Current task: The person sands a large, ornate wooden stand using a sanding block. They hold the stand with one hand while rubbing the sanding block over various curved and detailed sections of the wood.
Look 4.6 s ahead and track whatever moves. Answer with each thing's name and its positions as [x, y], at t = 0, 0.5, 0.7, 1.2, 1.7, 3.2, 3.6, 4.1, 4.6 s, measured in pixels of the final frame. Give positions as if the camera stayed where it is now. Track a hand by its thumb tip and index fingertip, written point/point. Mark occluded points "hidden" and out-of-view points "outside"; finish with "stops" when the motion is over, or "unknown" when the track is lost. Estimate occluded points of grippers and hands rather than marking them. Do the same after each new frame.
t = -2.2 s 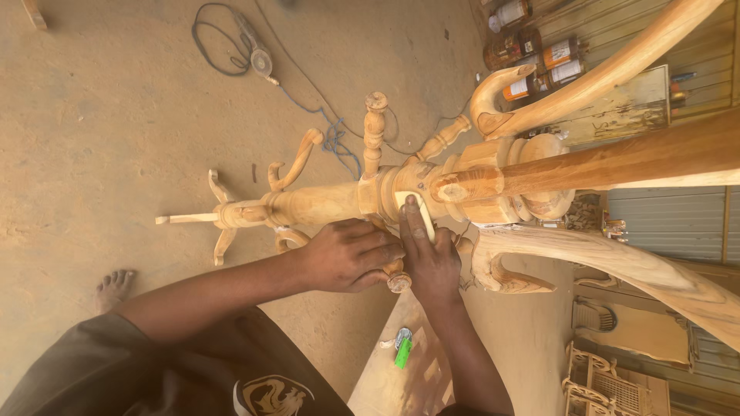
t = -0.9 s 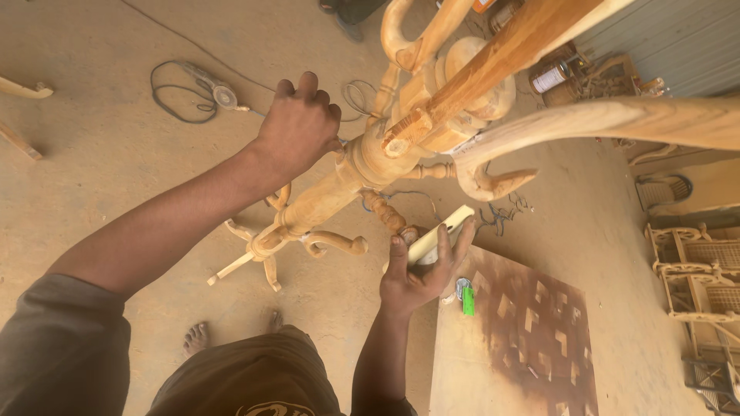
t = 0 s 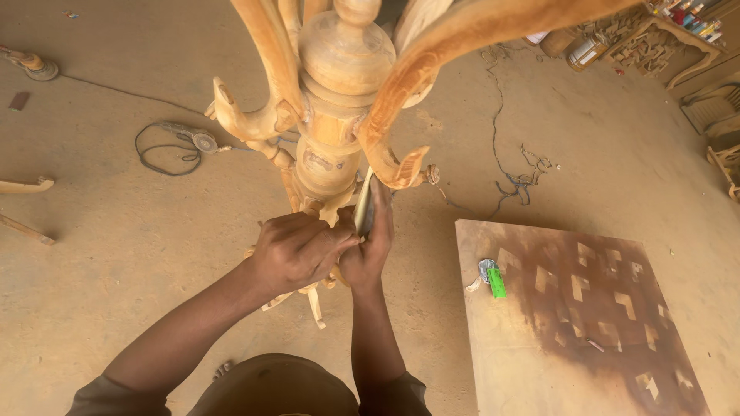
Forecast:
folded pale yellow sandpaper: [363, 205] [424, 249] [431, 232] [419, 248] [426, 229] [393, 354] [436, 250] [424, 227] [420, 234]
ornate wooden coat stand: [324, 179] [407, 223] [413, 220] [419, 218] [420, 225] [411, 227] [411, 227] [404, 219] [405, 221]
left hand: [352, 241]/[340, 240] [432, 290]/[431, 291] [443, 296]/[438, 291] [442, 295]/[434, 286] [445, 295]/[437, 289] [390, 359]/[394, 345] [412, 287]/[406, 266] [383, 290]/[405, 283] [388, 276]/[403, 283]
right hand: [347, 211]/[375, 176] [417, 249]/[436, 221] [416, 262]/[435, 213] [408, 271]/[428, 229] [439, 229]/[443, 211] [390, 365]/[400, 339] [431, 261]/[452, 242] [425, 231]/[442, 214] [408, 248]/[430, 230]

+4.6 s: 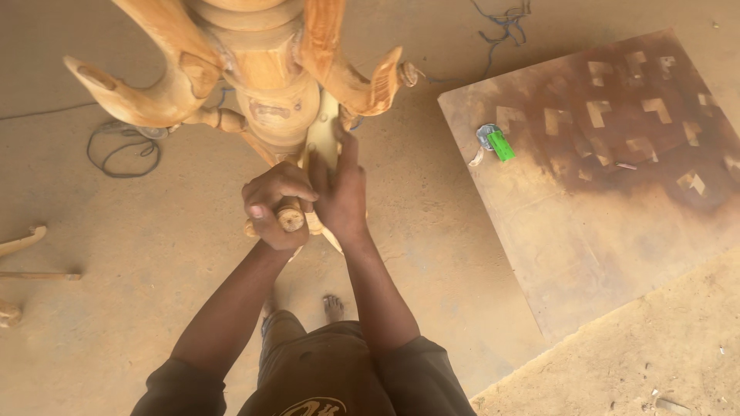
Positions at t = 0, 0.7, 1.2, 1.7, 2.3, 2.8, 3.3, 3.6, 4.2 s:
folded pale yellow sandpaper: [324, 133] [352, 155] [320, 241] [297, 288] [334, 159] [326, 153] [326, 140] [319, 185] [288, 145]
left hand: [259, 202]/[313, 198] [253, 203]/[303, 196] [333, 257]/[317, 218] [300, 291]/[299, 272] [306, 236]/[300, 200] [309, 233]/[303, 201] [313, 234]/[305, 199] [313, 235]/[307, 202] [318, 232]/[309, 201]
right hand: [316, 155]/[336, 122] [347, 176]/[361, 150] [317, 255]/[326, 245] [298, 284]/[294, 270] [336, 155]/[336, 141] [326, 155]/[332, 126] [330, 123]/[337, 100] [324, 184]/[329, 146] [320, 156]/[304, 145]

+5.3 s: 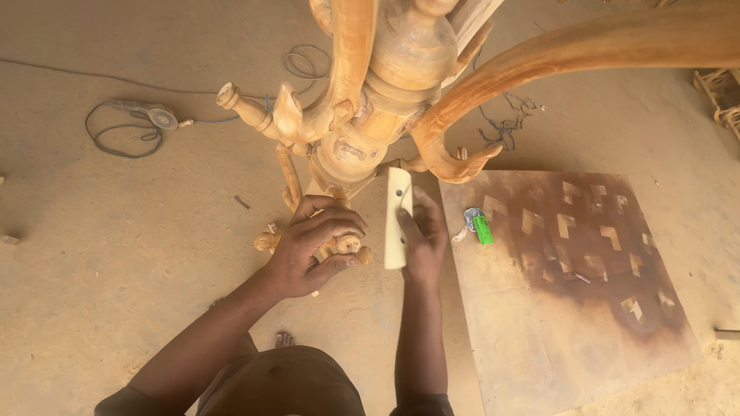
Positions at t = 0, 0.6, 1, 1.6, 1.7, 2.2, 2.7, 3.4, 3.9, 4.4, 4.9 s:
folded pale yellow sandpaper: [397, 217] [400, 210] [364, 186] [349, 181] [345, 180] [349, 182] [384, 190] [393, 178] [394, 177] [420, 354] [431, 356]
ornate wooden coat stand: [345, 162] [345, 165] [344, 159] [349, 155] [351, 154] [342, 156] [337, 161] [337, 163] [343, 161] [350, 171] [382, 201]
left hand: [360, 263]/[359, 232] [360, 263]/[360, 232] [363, 261]/[361, 232] [364, 259]/[361, 232] [364, 259]/[362, 231] [363, 260]/[361, 232] [360, 265]/[360, 234] [363, 262]/[361, 229] [364, 261]/[361, 230] [398, 265]/[384, 233] [460, 306]/[450, 272]
right hand: [399, 211]/[413, 187] [400, 214]/[413, 189] [396, 200]/[386, 180] [384, 192]/[364, 171] [377, 194]/[360, 175] [385, 202]/[364, 175] [419, 209]/[396, 175] [424, 195]/[402, 171] [420, 201]/[407, 174] [429, 337]/[431, 332] [443, 350]/[453, 335]

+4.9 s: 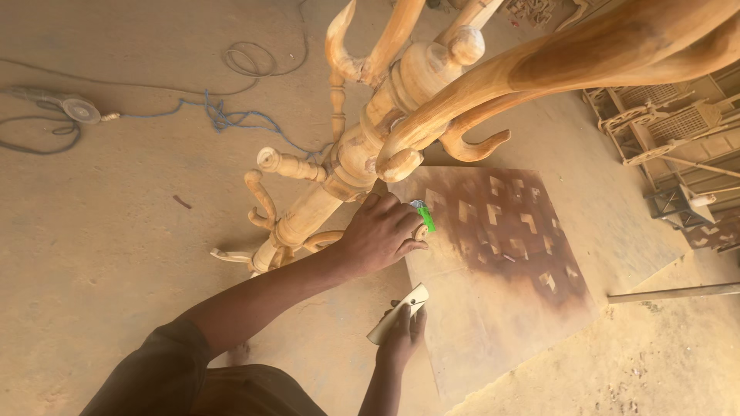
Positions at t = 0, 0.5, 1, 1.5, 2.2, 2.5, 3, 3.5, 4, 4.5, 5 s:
folded pale yellow sandpaper: [397, 314] [289, 345] [335, 229] [333, 216] [338, 202] [333, 175] [352, 252] [325, 226] [329, 217] [336, 217] [304, 264]
ornate wooden coat stand: [353, 168] [336, 173] [323, 162] [329, 150] [334, 159] [337, 148] [325, 149] [325, 149] [336, 147] [317, 141] [322, 147]
left hand: [423, 254]/[414, 225] [286, 189]/[290, 155] [277, 180]/[273, 183] [279, 182]/[269, 184] [277, 184]/[271, 188] [282, 182]/[271, 185] [281, 186]/[271, 189] [279, 183]/[269, 187] [282, 188]/[273, 191] [272, 184]/[266, 185] [288, 187]/[281, 183]
right hand: [407, 307]/[414, 295] [303, 332]/[309, 314] [345, 221]/[370, 218] [356, 194]/[379, 195] [335, 222]/[347, 204] [344, 199]/[339, 168] [366, 241]/[400, 224] [364, 202]/[374, 201] [377, 198]/[391, 196] [383, 195]/[397, 196] [348, 232]/[354, 238]

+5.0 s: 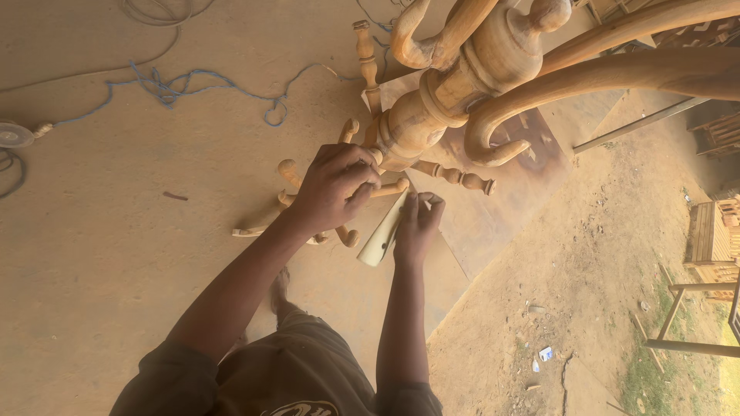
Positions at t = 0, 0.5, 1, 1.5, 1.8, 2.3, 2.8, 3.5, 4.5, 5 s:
folded pale yellow sandpaper: [383, 233] [367, 212] [389, 208] [413, 155] [416, 172] [419, 200] [425, 145] [426, 142] [402, 142] [422, 188]
ornate wooden coat stand: [399, 136] [408, 134] [409, 131] [407, 125] [402, 129] [405, 127] [402, 124] [406, 121] [379, 126] [361, 134]
left hand: [376, 183]/[374, 183] [385, 217]/[366, 199] [389, 220]/[379, 182] [383, 214]/[381, 184] [382, 211]/[377, 186] [379, 196]/[375, 184] stops
right hand: [413, 195]/[417, 198] [392, 198]/[405, 179] [405, 221]/[403, 213] [412, 164]/[410, 145] [433, 175]/[432, 171] [422, 199]/[433, 189] [424, 150]/[444, 143] [424, 158]/[414, 128] [416, 153]/[402, 124] [414, 142]/[402, 112]

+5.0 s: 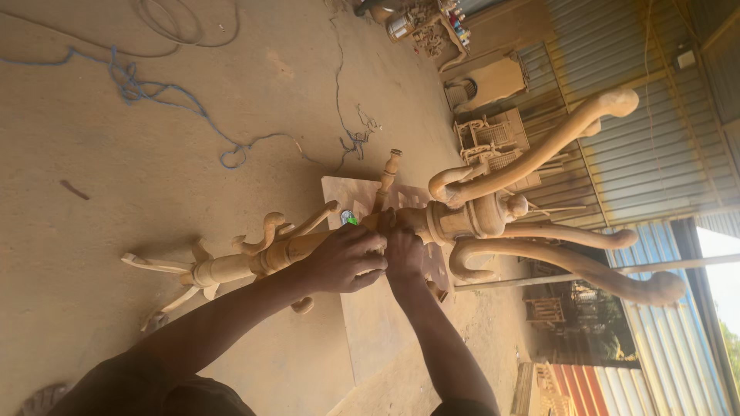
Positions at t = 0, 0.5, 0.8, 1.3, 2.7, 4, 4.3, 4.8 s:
folded pale yellow sandpaper: [397, 282] [399, 323] [339, 364] [364, 334] [399, 313] [437, 266] [427, 291] [431, 247]
ornate wooden coat stand: [387, 228] [393, 229] [399, 231] [411, 240] [433, 263] [470, 259] [464, 265] [465, 256]
left hand: [385, 275]/[382, 268] [382, 276]/[379, 269] [381, 275]/[382, 267] [379, 267]/[392, 260] [387, 313]/[389, 309] [532, 254]/[515, 253] [526, 253]/[510, 252] [522, 252]/[506, 251]
right hand: [393, 243]/[393, 218] [393, 310]/[417, 295] [354, 358]/[366, 339] [367, 339]/[378, 332] [398, 336]/[423, 316] [451, 273]/[435, 241] [422, 313]/[421, 270] [430, 256]/[434, 233]

